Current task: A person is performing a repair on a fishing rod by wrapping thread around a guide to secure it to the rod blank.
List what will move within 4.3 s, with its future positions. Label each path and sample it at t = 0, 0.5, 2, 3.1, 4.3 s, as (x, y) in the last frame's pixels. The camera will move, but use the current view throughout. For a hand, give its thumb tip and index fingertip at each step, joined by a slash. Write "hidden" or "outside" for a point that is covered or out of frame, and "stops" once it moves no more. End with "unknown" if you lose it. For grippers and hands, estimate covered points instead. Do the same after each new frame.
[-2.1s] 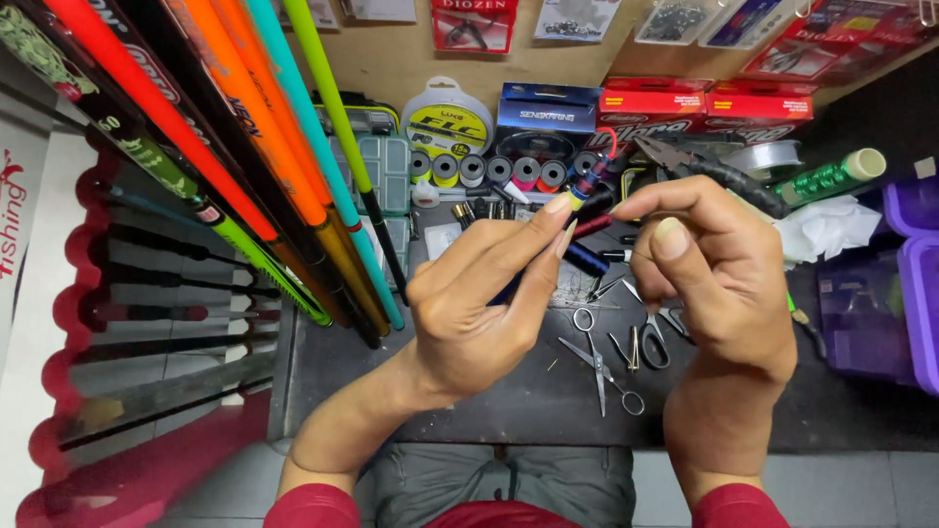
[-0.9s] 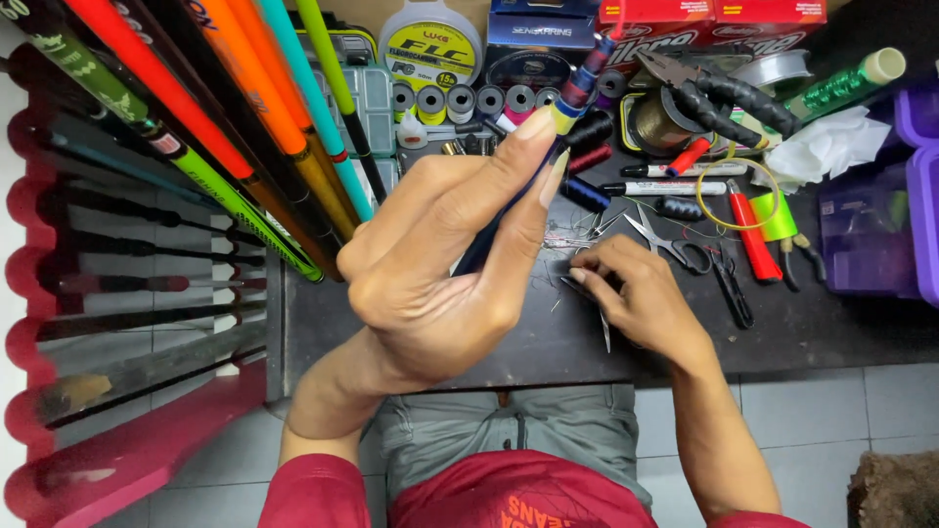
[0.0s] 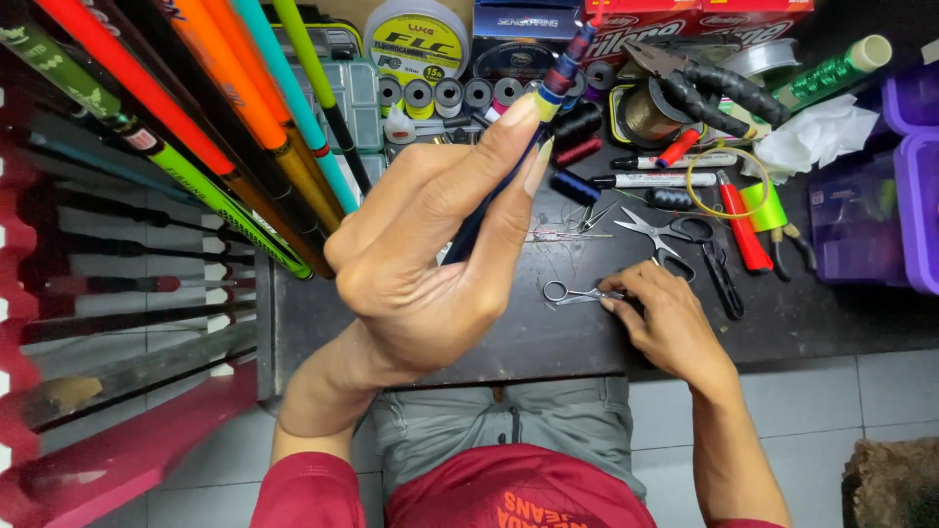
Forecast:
small silver scissors: (593, 295) (575, 294) (560, 290) (636, 248) (647, 256)
right hand: (609, 303)/(604, 291) (567, 262)/(577, 253) (543, 261)/(545, 249) (631, 258)/(642, 244) (719, 151)/(702, 72)

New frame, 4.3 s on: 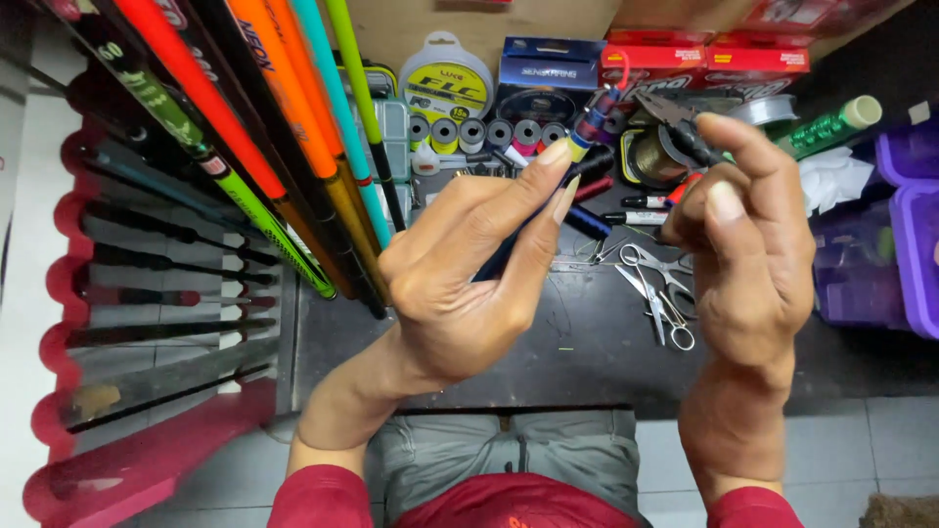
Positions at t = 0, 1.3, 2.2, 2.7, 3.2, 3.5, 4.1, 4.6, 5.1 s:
blue fishing rod: (502, 258) (538, 236) (555, 246) (555, 248) (564, 239) (649, 175) (614, 228) (611, 230) (569, 231)
thin dark red thread: hidden hidden (632, 204) (632, 211) (642, 175) (658, 157) (666, 142) (695, 134) (636, 146)
left hand: (567, 189)/(555, 156) (592, 189)/(598, 150) (631, 250)/(624, 165) (616, 240)/(626, 164) (599, 197)/(627, 161) (610, 209)/(650, 174) (640, 211)/(668, 175) (634, 219)/(677, 184) (610, 202)/(628, 150)
right hand: (727, 196)/(711, 128) (647, 130)/(654, 128) (630, 220)/(622, 220) (630, 218)/(627, 215) (656, 177)/(662, 170) (675, 130)/(694, 138) (681, 110)/(693, 125) (718, 80)/(735, 86) (738, 183)/(610, 161)

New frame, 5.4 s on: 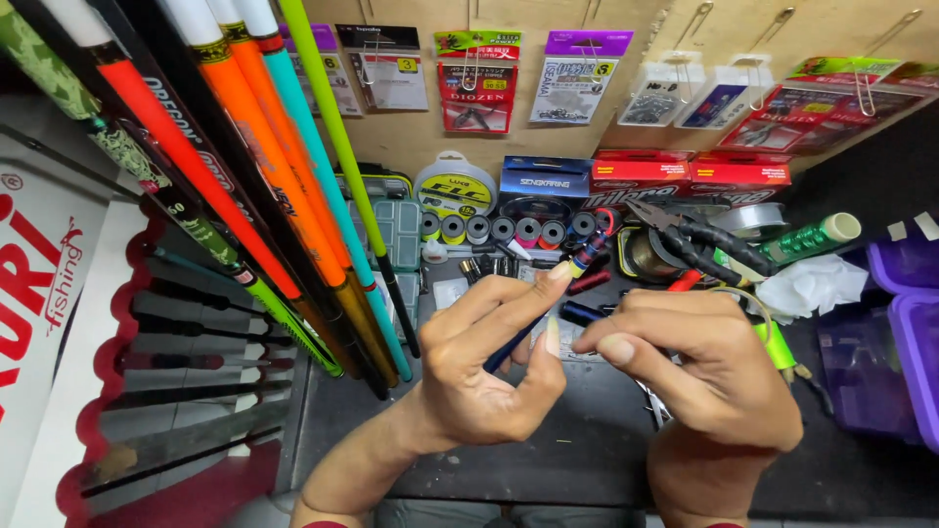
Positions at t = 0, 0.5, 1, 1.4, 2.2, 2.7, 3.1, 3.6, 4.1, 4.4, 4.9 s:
blue fishing rod: (511, 345) (510, 339) (503, 335) (506, 332) (508, 338) (552, 294) (541, 318) (570, 300) (566, 298) (545, 318) (570, 297)
thin dark red thread: (584, 349) (738, 399) (709, 278) (807, 401) (633, 288) (621, 269) (624, 260) (637, 254) (632, 267) stops
left hand: (545, 332)/(562, 273) (562, 299)/(560, 268) (552, 290)/(548, 261) (555, 287)/(551, 260) (558, 295)/(558, 266) (556, 313)/(568, 264) (583, 328)/(568, 295) (567, 315)/(588, 310) (566, 316)/(570, 317) (583, 327)/(579, 292) (565, 314)/(583, 289)
right hand: (607, 346)/(582, 348) (796, 438)/(708, 442) (690, 289)/(676, 300) (828, 459)/(754, 450) (634, 312)/(604, 282) (619, 307)/(593, 254) (628, 305)/(599, 240) (625, 298)/(609, 223) (622, 300)/(602, 248) (623, 302)/(597, 240) (619, 299)/(594, 235)

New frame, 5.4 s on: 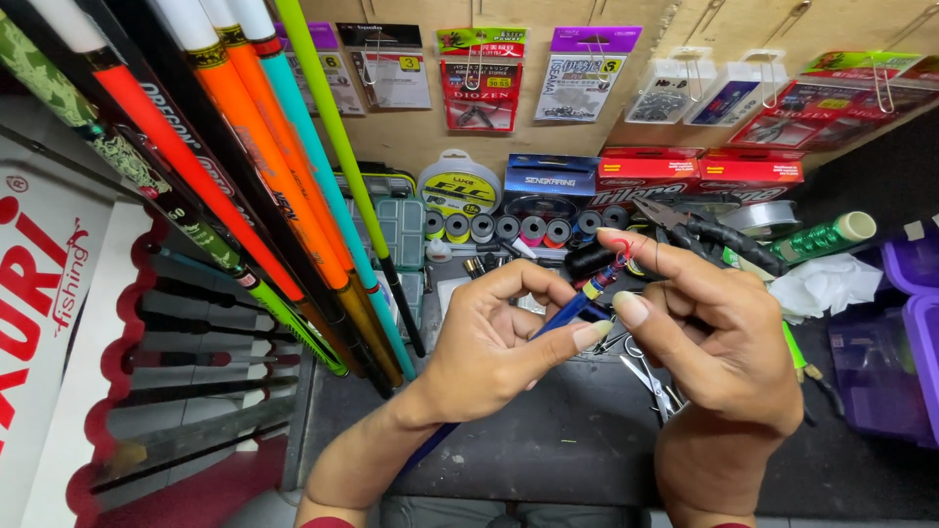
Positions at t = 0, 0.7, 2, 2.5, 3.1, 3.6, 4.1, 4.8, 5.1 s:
blue fishing rod: (549, 327) (570, 302) (564, 313) (519, 346) (514, 344) (509, 348) (506, 353) (518, 359) (519, 361)
thin dark red thread: (650, 257) (637, 271) (644, 262) (633, 272) (626, 270) (619, 269) (608, 294) (596, 295) (601, 291)
left hand: (594, 335)/(571, 307) (564, 316)/(598, 318) (579, 328)/(579, 319) (540, 287)/(584, 320) (531, 273)/(581, 321) (546, 285)/(576, 325) (558, 294)/(572, 329) (578, 288)/(583, 318) (579, 289)/(580, 323)
right hand: (622, 304)/(612, 232) (623, 305)/(605, 251) (619, 301)/(602, 239) (611, 303)/(598, 269) (609, 304)/(592, 261) (603, 302)/(582, 261) (628, 294)/(615, 305) (601, 309)/(601, 294) (586, 317)/(591, 288)

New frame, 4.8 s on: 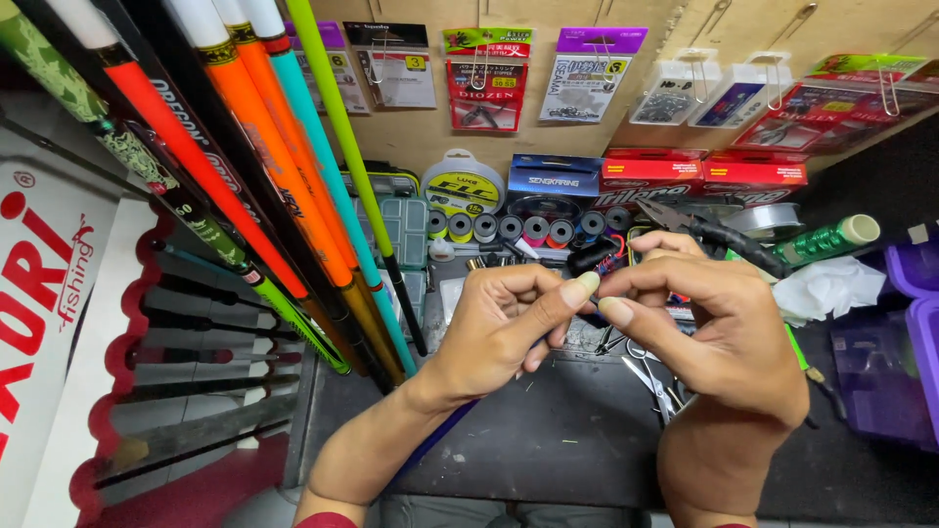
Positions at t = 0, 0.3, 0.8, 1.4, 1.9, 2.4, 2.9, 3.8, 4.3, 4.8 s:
blue fishing rod: (522, 358) (524, 360) (462, 408) (467, 414) (472, 424) (474, 426) (466, 428) (450, 413) (439, 415) (437, 387)
thin dark red thread: (602, 295) (606, 290) (626, 268) (632, 305) (652, 312) (650, 298) (649, 281) (696, 275) (626, 239) (568, 272)
left hand: (583, 288)/(588, 318) (585, 288)/(585, 322) (578, 277)/(581, 312) (597, 292)/(595, 326) (616, 309)/(601, 341) (623, 311)/(605, 343) (621, 308)/(606, 337) (564, 280)/(570, 303) (554, 282)/(564, 308) (550, 264)/(558, 295)
right hand: (606, 308)/(607, 293) (591, 317)/(596, 288) (683, 281)/(670, 300) (649, 302)/(647, 305) (666, 320)/(662, 318) (665, 302)/(656, 296) (669, 277)/(665, 282) (812, 253)/(798, 262) (669, 250)/(659, 209) (581, 293)/(548, 265)

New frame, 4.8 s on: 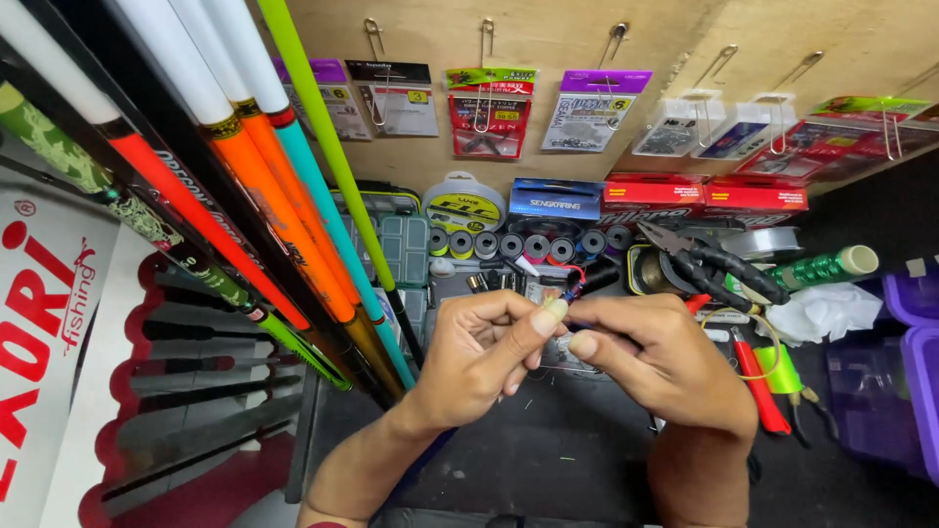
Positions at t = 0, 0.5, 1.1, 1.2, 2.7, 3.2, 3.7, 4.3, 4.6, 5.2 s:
blue fishing rod: (440, 437) (503, 390) (511, 418) (511, 411) (516, 405) (558, 338) (581, 342) (532, 406) (569, 373) (524, 408)
thin dark red thread: (569, 320) (733, 460) (702, 336) (717, 344) (745, 358) (734, 365) (746, 357) (727, 352) (717, 352) (726, 349)
left hand: (552, 316)/(559, 342) (559, 323)/(574, 355) (570, 336)/(591, 370) (564, 334)/(587, 367) (587, 353)/(574, 350) (599, 348)/(565, 324) (600, 361)/(582, 352) (594, 358)/(609, 369) (610, 386)/(591, 347) (592, 361)/(571, 356)
right hand: (582, 346)/(550, 310) outside (687, 350)/(662, 328) (699, 355)/(673, 345) (694, 365)/(694, 349) (680, 373)/(682, 352) (691, 362)/(693, 347) (677, 360)/(675, 343) (669, 362)/(666, 347) (690, 363)/(679, 346)

